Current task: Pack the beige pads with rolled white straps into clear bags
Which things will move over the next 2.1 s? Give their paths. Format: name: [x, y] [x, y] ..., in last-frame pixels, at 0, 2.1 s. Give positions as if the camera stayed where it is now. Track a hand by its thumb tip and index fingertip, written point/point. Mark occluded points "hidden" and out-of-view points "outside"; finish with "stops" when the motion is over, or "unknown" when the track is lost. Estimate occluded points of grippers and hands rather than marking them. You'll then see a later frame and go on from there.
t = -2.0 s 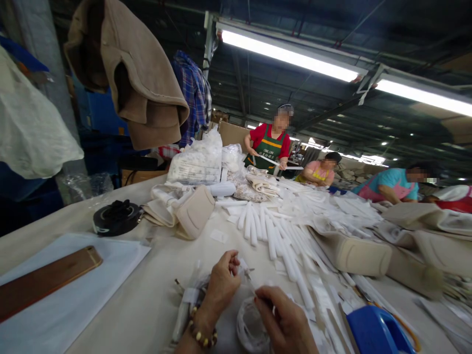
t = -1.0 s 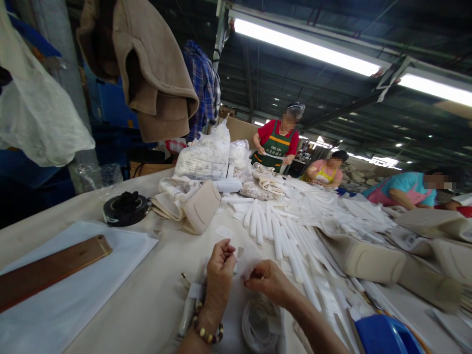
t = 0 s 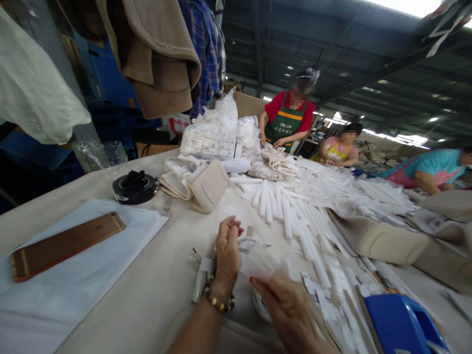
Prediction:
translucent white wrapping strip: [254, 264] [251, 302]
right hand: [254, 277]/[250, 284] [269, 335]/[249, 325]

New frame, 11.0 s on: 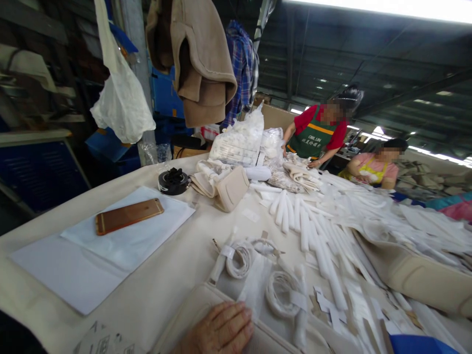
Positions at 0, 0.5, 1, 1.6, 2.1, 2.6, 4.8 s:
translucent white wrapping strip: [255, 282] [255, 282] [256, 282] [256, 287] [257, 290] [256, 293] hidden
left hand: [234, 340]/[250, 329] [239, 343]/[250, 334] [232, 351]/[243, 343] [206, 272]/[215, 273] [212, 272]/[218, 272] [239, 294]/[246, 286] unknown

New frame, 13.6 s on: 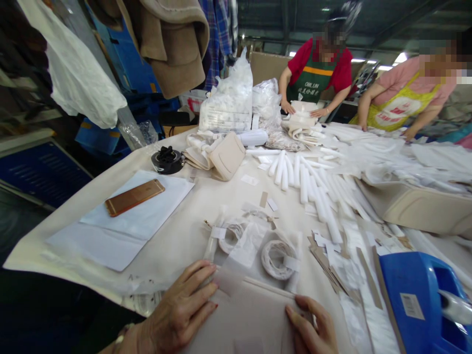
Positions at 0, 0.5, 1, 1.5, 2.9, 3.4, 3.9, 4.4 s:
beige pad with rolled white straps: [249, 295] [247, 264] [244, 262] stops
translucent white wrapping strip: [249, 246] [249, 246] [244, 237] [246, 251] [251, 253] [250, 251] [248, 256] [247, 256]
left hand: [206, 299]/[218, 291] [222, 264]/[229, 258] [222, 265]/[231, 259] [223, 266]/[232, 255] [254, 228]/[254, 228] [245, 220]/[261, 214] [254, 220]/[258, 218] [255, 224]/[264, 217]
right hand: [294, 320]/[285, 309] [286, 279]/[280, 277] [259, 238]/[243, 228] [260, 271]/[245, 261] [265, 274]/[252, 267] [260, 281]/[246, 273] stops

